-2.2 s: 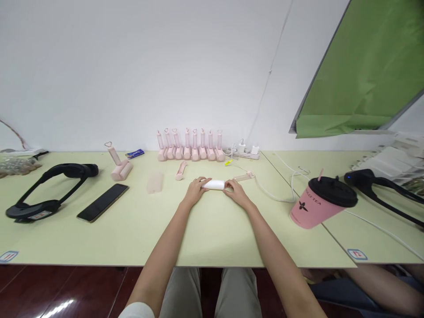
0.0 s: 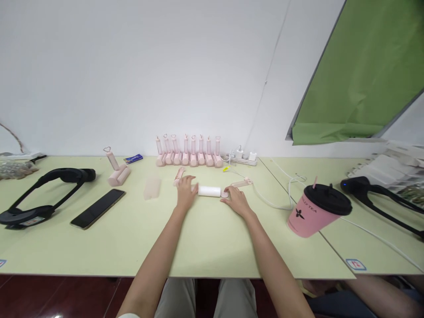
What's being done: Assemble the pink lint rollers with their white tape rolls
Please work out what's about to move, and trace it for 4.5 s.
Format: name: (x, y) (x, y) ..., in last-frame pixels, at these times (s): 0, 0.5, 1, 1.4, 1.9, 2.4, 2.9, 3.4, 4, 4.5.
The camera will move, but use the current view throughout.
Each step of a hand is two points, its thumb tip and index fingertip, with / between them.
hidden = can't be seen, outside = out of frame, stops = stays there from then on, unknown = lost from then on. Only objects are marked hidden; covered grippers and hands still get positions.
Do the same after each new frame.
white tape roll: (209, 191) (212, 186) (216, 189) (216, 190) (217, 190) (217, 190) (224, 190) (237, 187) (227, 192) (227, 190)
round pink end cap: (225, 194) (230, 185) (221, 186) (220, 184) (219, 185) (218, 185) hidden hidden hidden hidden
round pink end cap: (195, 189) (195, 189) (195, 189) (195, 189) (195, 189) (195, 189) (200, 189) (205, 189) (224, 192) (228, 189)
left hand: (198, 185)/(198, 179) (215, 188)/(203, 174) (221, 195)/(212, 177) (220, 196)/(215, 182) (220, 197)/(215, 184) (220, 196)/(215, 183) (207, 189)/(204, 175) (206, 193)/(207, 183) (222, 198)/(225, 188) (224, 199)/(229, 188)
right hand: (224, 199)/(226, 193) (228, 185)/(231, 181) (221, 186)/(222, 184) (220, 187)/(218, 184) (221, 187)/(218, 184) (220, 190)/(218, 184) (232, 183)/(234, 180) (241, 181)/(237, 181) (230, 185)/(226, 186) (229, 183)/(221, 185)

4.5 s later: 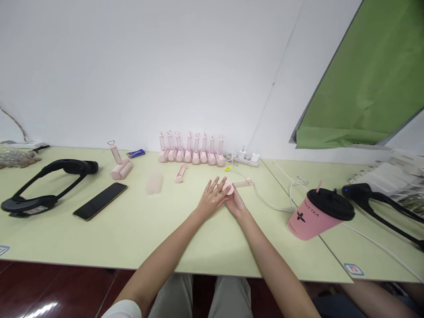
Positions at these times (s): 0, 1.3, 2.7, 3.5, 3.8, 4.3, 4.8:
white tape roll: (229, 190) (213, 184) (211, 179) stops
clear pink roller handle with heart top: (243, 183) (243, 183) (227, 196) (223, 189) (223, 196) (226, 197) (218, 199)
left hand: (226, 198)/(232, 187) (206, 188)/(204, 181) (218, 197)/(222, 183) (213, 193)/(211, 193) (213, 200)/(215, 197) (221, 200)/(218, 197) (213, 194)/(212, 190)
right hand: (231, 183)/(223, 184) (221, 192)/(223, 184) (227, 194)/(224, 186) (239, 191)/(236, 182) (232, 201)/(228, 190) (232, 202)/(230, 191) (232, 185)/(227, 180)

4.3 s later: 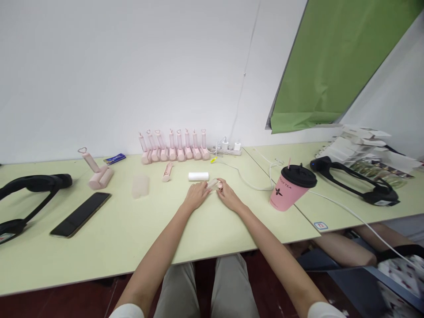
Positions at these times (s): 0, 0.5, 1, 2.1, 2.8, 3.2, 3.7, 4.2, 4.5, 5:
pink roller frame: (168, 171) (168, 171) (168, 171) (168, 171) (168, 171) (168, 171) (168, 171) (168, 171) (168, 171) (154, 168)
clear pink roller handle with heart top: (213, 185) (207, 187) (199, 177) (201, 185) (204, 187) (203, 190) (202, 191) (198, 184) (215, 168) (226, 172)
left hand: (210, 190)/(207, 188) (202, 187)/(201, 183) (191, 179)/(190, 177) (195, 187)/(193, 187) (197, 187)/(197, 189) (197, 190)/(196, 191) (196, 192)/(196, 193) (195, 183)/(194, 181) (184, 178)/(179, 171) (169, 178)/(168, 171)
right hand: (220, 190)/(217, 180) (218, 175)/(214, 171) (207, 175)/(203, 175) (205, 184)/(206, 185) (210, 187)/(210, 188) (209, 187)/(209, 189) (207, 188)/(207, 190) (199, 185)/(198, 181) (217, 173)/(219, 171) (197, 171)/(198, 161)

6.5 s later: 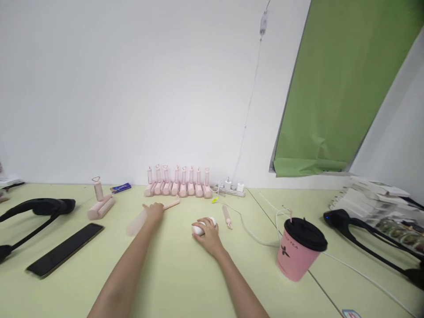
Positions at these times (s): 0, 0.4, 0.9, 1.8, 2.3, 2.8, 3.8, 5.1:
white tape roll: (203, 226) (212, 219) (200, 207) (196, 214) (197, 214) (202, 216) (198, 217) (194, 219)
pink roller frame: (170, 204) (195, 220) (188, 216) (194, 223) (194, 222) (203, 224) stops
left hand: (161, 209)/(162, 211) (187, 221)/(190, 216) (184, 218)/(186, 207) (188, 223)/(192, 211) (187, 223)/(191, 211) (198, 229)/(195, 215) (205, 228)/(200, 209) (202, 222)/(195, 212)
right hand: (194, 235)/(193, 227) (203, 223)/(205, 215) (191, 213)/(191, 205) (196, 218)/(193, 209) (203, 219)/(207, 205) (211, 211)/(211, 205) (206, 213)/(202, 209) (222, 213)/(220, 209)

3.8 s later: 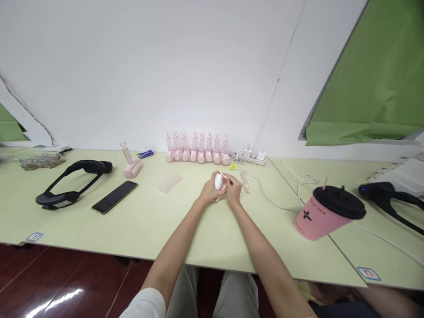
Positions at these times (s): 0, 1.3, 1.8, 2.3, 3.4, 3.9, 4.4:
white tape roll: (219, 181) (215, 183) (205, 177) (206, 178) (209, 181) (210, 181) (206, 183)
pink roller frame: (223, 186) (221, 186) (211, 180) (211, 181) (214, 185) stops
clear pink roller handle with heart top: (244, 180) (244, 178) (226, 185) (221, 187) (222, 188) stops
left hand: (226, 191)/(221, 174) (223, 185)/(216, 177) (211, 176)/(208, 175) (211, 176)/(206, 175) (214, 179)/(212, 176) (215, 180)/(212, 178) (197, 172)/(199, 172)
right hand: (228, 177)/(224, 174) (243, 178)/(241, 175) (230, 189)/(224, 181) (224, 189)/(221, 184) (222, 189)/(223, 185) (221, 191)/(223, 188) (218, 190)/(220, 188)

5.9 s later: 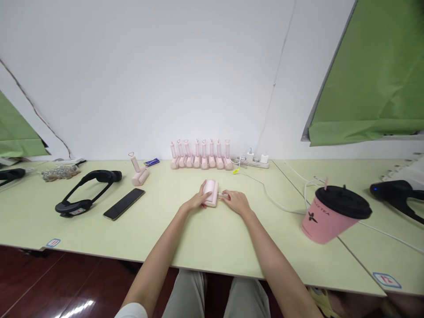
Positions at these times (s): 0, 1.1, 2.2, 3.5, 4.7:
pink roller frame: (215, 194) (219, 169) (151, 171) (148, 177) (148, 177)
clear pink roller handle with heart top: (223, 196) (206, 176) (141, 161) stops
translucent roller cover: (209, 192) hidden hidden hidden (142, 176)
pink lint roller: (174, 161) (174, 161) (174, 161) (184, 182) (215, 180)
left hand: (211, 192)/(206, 182) (199, 182)/(200, 178) (150, 168)/(138, 165) (182, 190)/(180, 188) (187, 179)/(181, 174)
right hand: (221, 197)/(223, 194) (229, 188)/(231, 180) (229, 189)/(225, 184) (222, 192)/(215, 185) (233, 186)/(230, 181)

